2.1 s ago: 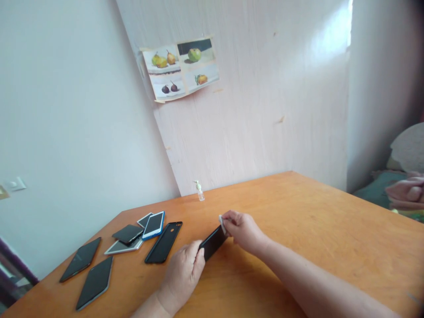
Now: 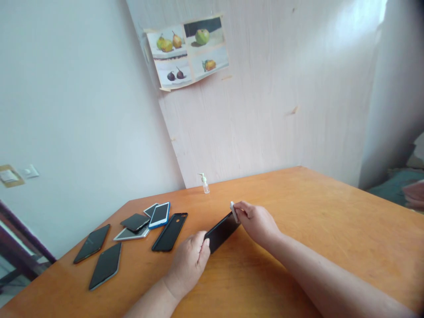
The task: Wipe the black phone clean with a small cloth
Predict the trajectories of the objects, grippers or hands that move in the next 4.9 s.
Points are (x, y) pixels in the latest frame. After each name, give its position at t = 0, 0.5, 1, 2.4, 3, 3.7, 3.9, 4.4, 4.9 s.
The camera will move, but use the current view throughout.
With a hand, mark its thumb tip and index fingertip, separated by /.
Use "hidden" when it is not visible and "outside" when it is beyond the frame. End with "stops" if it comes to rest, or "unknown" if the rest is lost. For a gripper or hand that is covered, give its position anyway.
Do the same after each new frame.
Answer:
black smartphone: (221, 232) (220, 234) (221, 232) (214, 228) (216, 231) (222, 226) (217, 233) (215, 231) (217, 237)
small white cloth: (234, 212) (231, 215) (233, 210) (231, 228) (231, 222) (210, 236) (231, 218) (226, 222) (226, 230)
left hand: (208, 241)/(210, 246) (208, 242)/(211, 246) (209, 241)/(210, 245) (198, 228)/(198, 235) (205, 232)/(207, 240) (206, 236)/(208, 240) (205, 234)/(208, 240) (215, 249)/(210, 231) (216, 259)/(206, 246)
right hand: (237, 212)/(231, 215) (235, 215)/(231, 221) (236, 209)/(232, 213) (238, 226)/(237, 230) (237, 223)/(232, 226) (221, 239)/(218, 246) (233, 224)/(231, 229) (230, 229)/(231, 234) (230, 231)/(233, 240)

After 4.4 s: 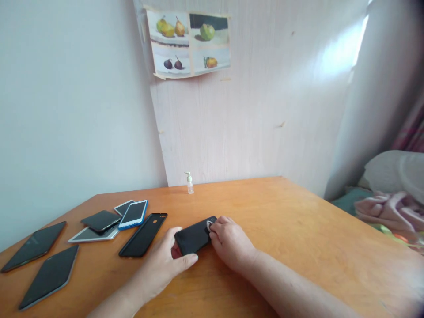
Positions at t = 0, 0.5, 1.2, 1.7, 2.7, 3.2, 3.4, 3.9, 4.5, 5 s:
black smartphone: (197, 236) (198, 242) (199, 243) (198, 247) (202, 246) (201, 248) (204, 240) (200, 247) (202, 245) (204, 244)
small white cloth: (209, 226) (209, 235) (199, 246) (205, 238) hidden hidden hidden hidden (216, 229) (221, 233)
left hand: (195, 255)/(192, 235) (195, 266)/(185, 252) (194, 269)/(186, 241) (196, 270)/(187, 243) (200, 273)/(190, 237) (202, 275)/(190, 236) (198, 268)/(190, 235) (200, 272)/(190, 234) (200, 274)/(191, 236) (198, 272)/(191, 238)
right hand: (213, 233)/(213, 239) (212, 235)/(215, 245) (203, 264)/(200, 247) (208, 254)/(206, 240) (213, 234)/(213, 224) (209, 241)/(209, 228) (187, 276)/(178, 256) (201, 250)/(197, 238) (215, 242)/(214, 230) (223, 251)/(218, 238)

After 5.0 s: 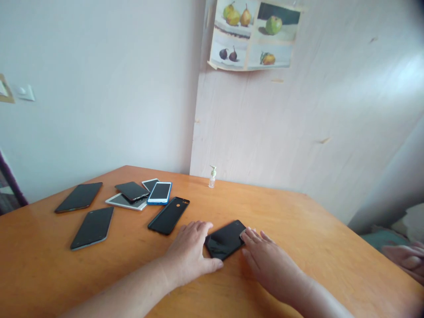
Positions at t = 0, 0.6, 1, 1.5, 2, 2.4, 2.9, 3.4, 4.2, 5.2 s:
small white cloth: (243, 235) (233, 240) (243, 233) (241, 234) (238, 237) (246, 236) (243, 234) (240, 232) (223, 230) (219, 239)
left hand: (217, 265)/(213, 230) (212, 260)/(214, 235) (208, 259)/(213, 236) (204, 255)/(211, 234) (206, 260)/(213, 237) (209, 266)/(213, 242) (211, 265)/(214, 239) (212, 265)/(214, 237) (212, 264)/(213, 225) (213, 264)/(214, 226)
right hand: (245, 253)/(238, 239) (235, 265)/(227, 253) (242, 254)/(236, 243) (238, 256)/(233, 243) (237, 260)/(230, 247) (257, 254)/(241, 242) (254, 252)/(239, 237) (251, 253)/(236, 235) (230, 242)/(222, 229) (228, 259)/(215, 244)

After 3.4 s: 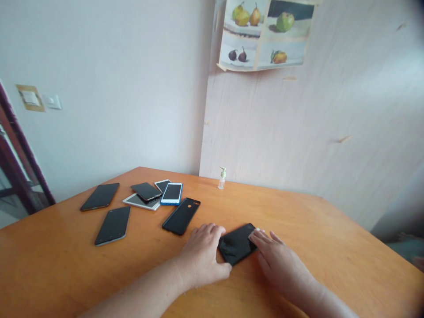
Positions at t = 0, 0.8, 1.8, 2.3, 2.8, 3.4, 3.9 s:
small white cloth: (253, 235) (236, 231) (232, 241) (246, 241) (250, 245) (251, 235) (237, 236)
left hand: (225, 267)/(226, 239) (225, 265)/(225, 227) (226, 266)/(226, 227) (227, 267)/(226, 231) (227, 267)/(227, 234) (226, 267)/(227, 232) (230, 267)/(226, 227)
right hand: (265, 256)/(249, 238) (243, 244)/(234, 231) (242, 261)/(228, 246) (255, 260)/(240, 246) (261, 269)/(243, 251) (257, 253)/(245, 239) (240, 253)/(232, 241)

